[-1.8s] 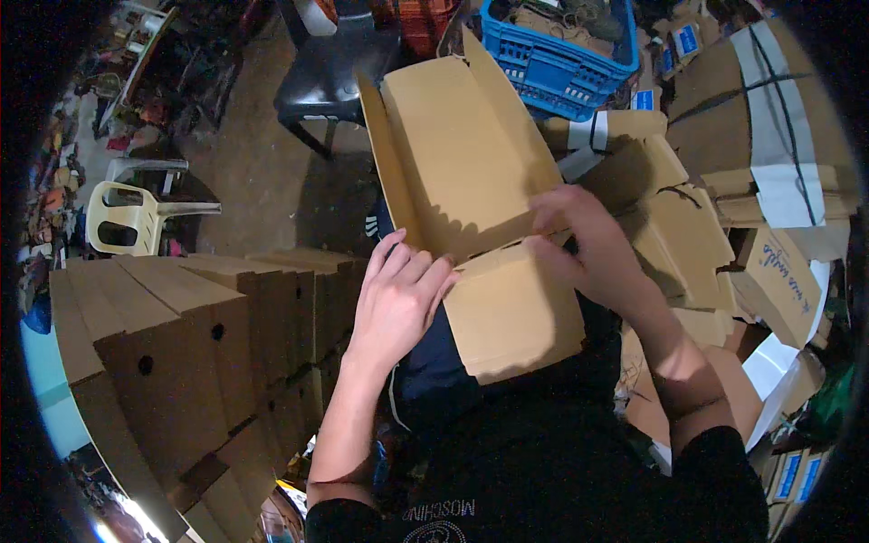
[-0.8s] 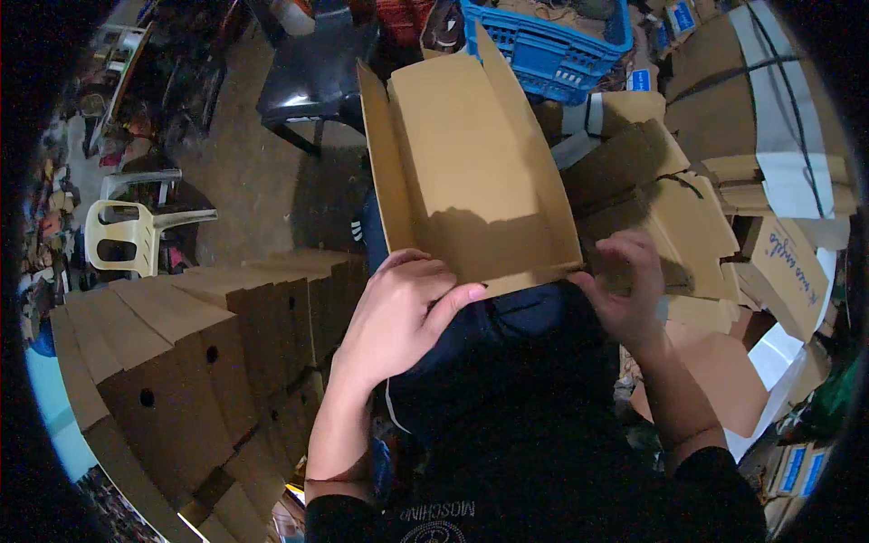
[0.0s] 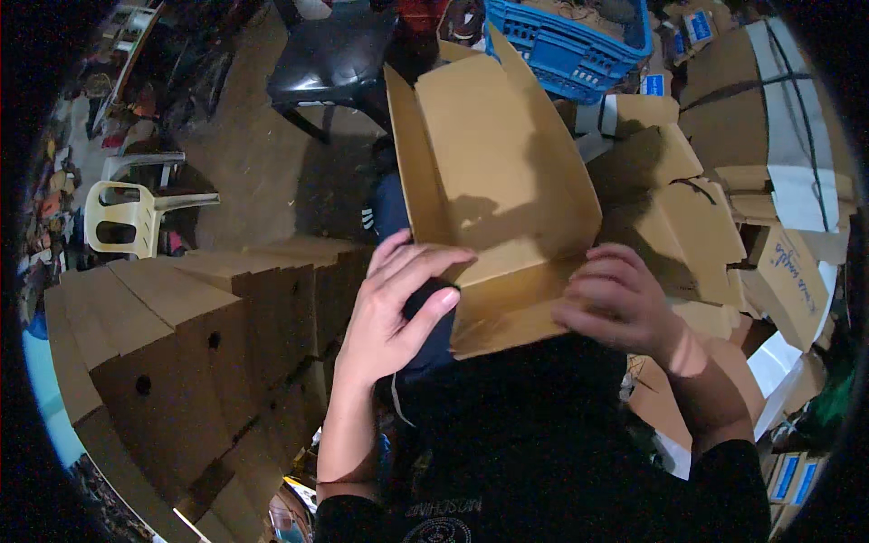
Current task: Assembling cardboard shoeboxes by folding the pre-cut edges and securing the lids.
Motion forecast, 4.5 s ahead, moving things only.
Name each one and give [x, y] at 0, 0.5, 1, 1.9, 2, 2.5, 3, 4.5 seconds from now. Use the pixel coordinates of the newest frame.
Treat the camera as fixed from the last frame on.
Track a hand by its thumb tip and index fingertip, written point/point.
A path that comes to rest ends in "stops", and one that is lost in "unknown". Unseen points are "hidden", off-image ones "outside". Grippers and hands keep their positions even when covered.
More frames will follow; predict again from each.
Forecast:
brown cardboard shoebox: [496, 190] [500, 197] [507, 206] [470, 188] [468, 186] [463, 181] [465, 180] [465, 171]
left hand: [460, 300]/[464, 257] [449, 241]/[451, 232] [429, 196]/[426, 192] [412, 203]/[411, 188] [421, 219]/[419, 199] [429, 248]/[433, 207] [442, 249]/[440, 208] [525, 245]/[525, 236]
right hand: [574, 315]/[563, 301] [564, 351]/[560, 330] [553, 150]/[538, 119] [526, 187]/[506, 164] [528, 204]/[508, 171] [529, 223]/[516, 186] [536, 231]/[509, 179] [541, 249]/[503, 200]

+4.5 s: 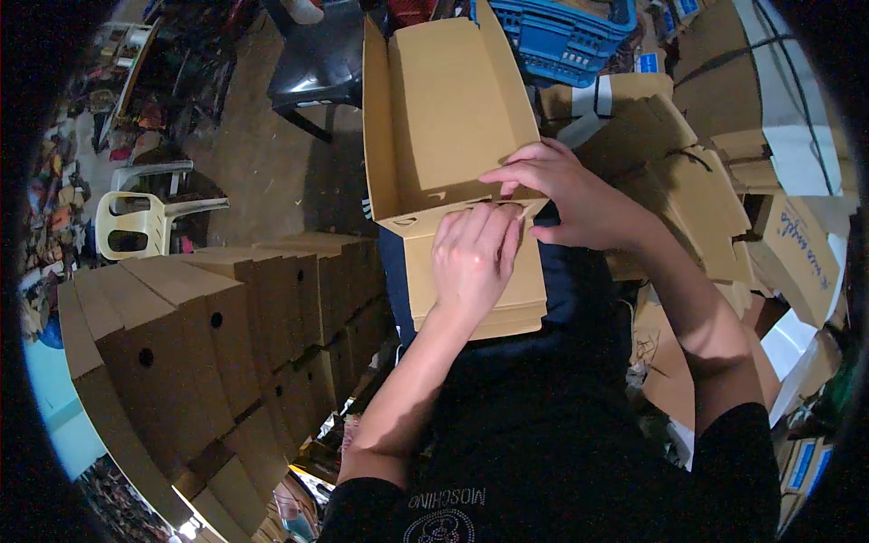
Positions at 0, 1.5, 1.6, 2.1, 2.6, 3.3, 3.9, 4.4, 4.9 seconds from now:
brown cardboard shoebox: [452, 152] [454, 163] [456, 164] [455, 168] [457, 160] [437, 143] [440, 137] [432, 118] [361, 75]
left hand: [517, 222]/[515, 213] [382, 255]/[377, 264] [367, 265]/[357, 258] [454, 324]/[430, 223] [435, 319]/[427, 243] [417, 224]/[414, 199] [431, 244]/[426, 213] [374, 228]/[347, 178] [471, 203]/[390, 152]
right hand: [533, 225]/[491, 177] [529, 229]/[512, 193] [529, 228]/[511, 192] [552, 231]/[512, 186] [564, 288]/[527, 201] [530, 194]/[511, 162] [513, 220]/[497, 191] [522, 217]/[516, 199] [559, 136]/[585, 108]

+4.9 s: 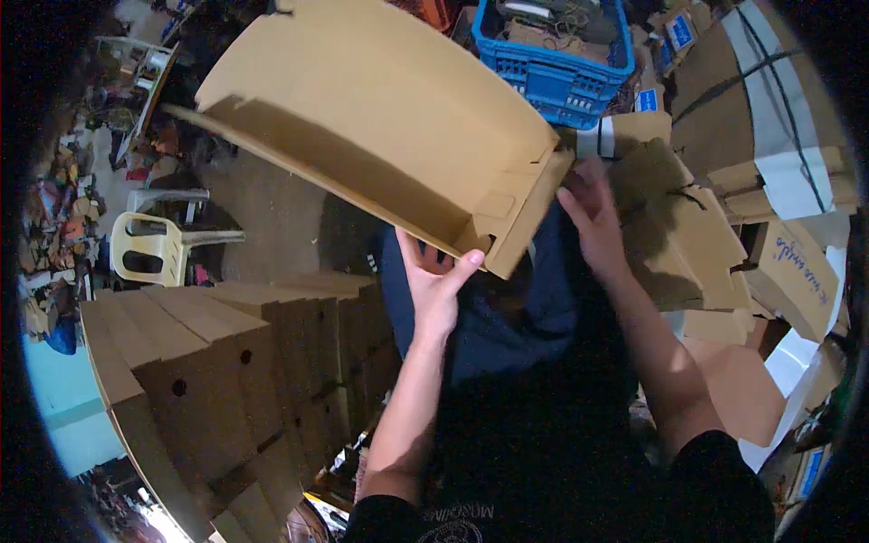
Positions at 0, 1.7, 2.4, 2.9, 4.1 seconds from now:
brown cardboard shoebox: [380, 133] [442, 402] [454, 400] [458, 399] [467, 400]
left hand: [482, 255]/[407, 205] [460, 221]/[472, 212] [461, 231]/[468, 222] [462, 229]/[472, 209] [473, 230]/[474, 195]
right hand: [561, 189]/[585, 158] [490, 224]/[477, 228] [497, 231]/[487, 225] [501, 221]/[493, 225] [494, 229]/[496, 243]

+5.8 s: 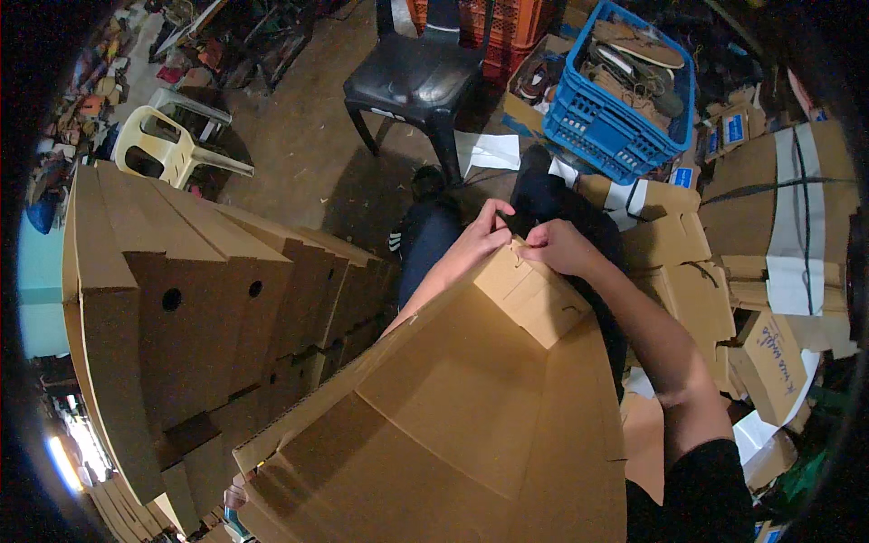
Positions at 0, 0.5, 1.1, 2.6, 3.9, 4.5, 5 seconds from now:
left hand: [508, 234]/[509, 214] [509, 236]/[516, 224] [512, 237]/[515, 249] [507, 232]/[511, 248] stops
right hand: [518, 252]/[531, 255] [522, 256]/[533, 255] [521, 256]/[532, 254] [547, 292]/[563, 278] [570, 308]/[575, 290] [564, 304]/[575, 287] [519, 259]/[540, 262]

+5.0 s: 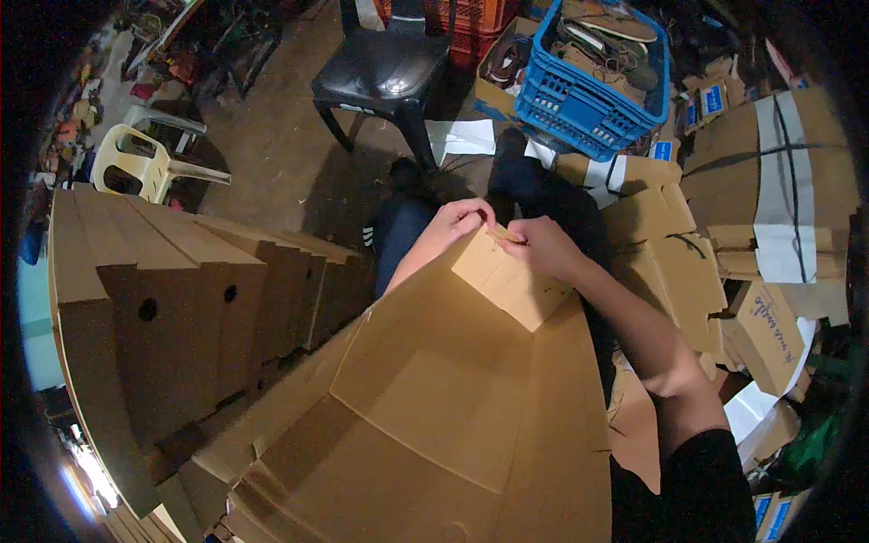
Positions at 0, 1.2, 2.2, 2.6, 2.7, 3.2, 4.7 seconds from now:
brown cardboard shoebox: [434, 396] [427, 395] [438, 396] [433, 373] [421, 360] [516, 283] [449, 178]
left hand: [482, 220]/[489, 228] [477, 219]/[490, 219] [460, 198]/[475, 201] [459, 195]/[472, 198] [461, 189]/[465, 184] [404, 138]/[404, 107] [433, 235]/[387, 175]
right hand: [498, 243]/[521, 245] [553, 283]/[555, 271] outside [648, 515]/[608, 487] [620, 490]/[596, 461] [621, 320]/[611, 314] [534, 212]/[530, 201]

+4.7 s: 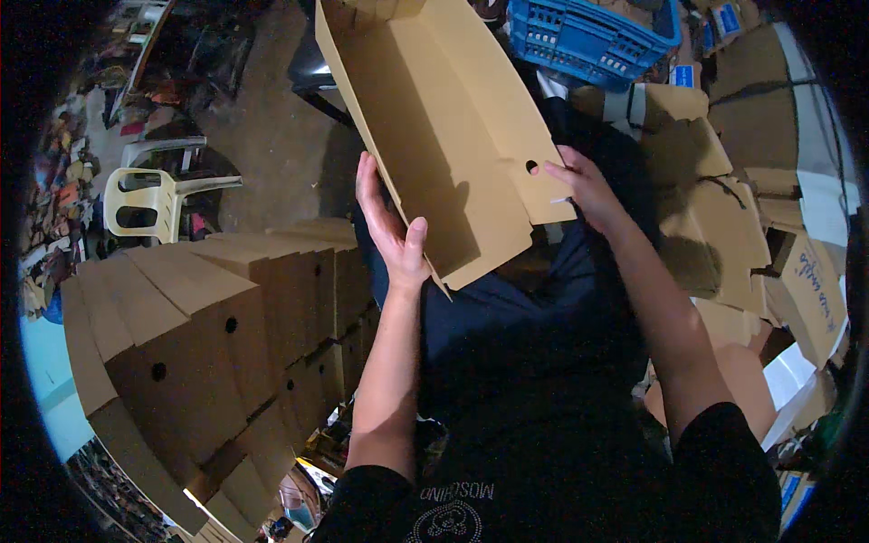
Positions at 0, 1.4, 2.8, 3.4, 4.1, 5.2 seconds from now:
brown cardboard shoebox: [441, 143] [444, 142] [455, 143] [430, 140] [436, 138] [496, 133]
left hand: [424, 215]/[370, 156] [437, 208]/[377, 150] [392, 208]/[367, 159] [373, 209]/[356, 171] [374, 203]/[354, 166] [409, 179]/[412, 164]
right hand: [547, 162]/[543, 149] [545, 180]/[553, 139] [569, 175]/[555, 164] [619, 183]/[545, 171] [538, 184]/[523, 166] [532, 224]/[530, 205]

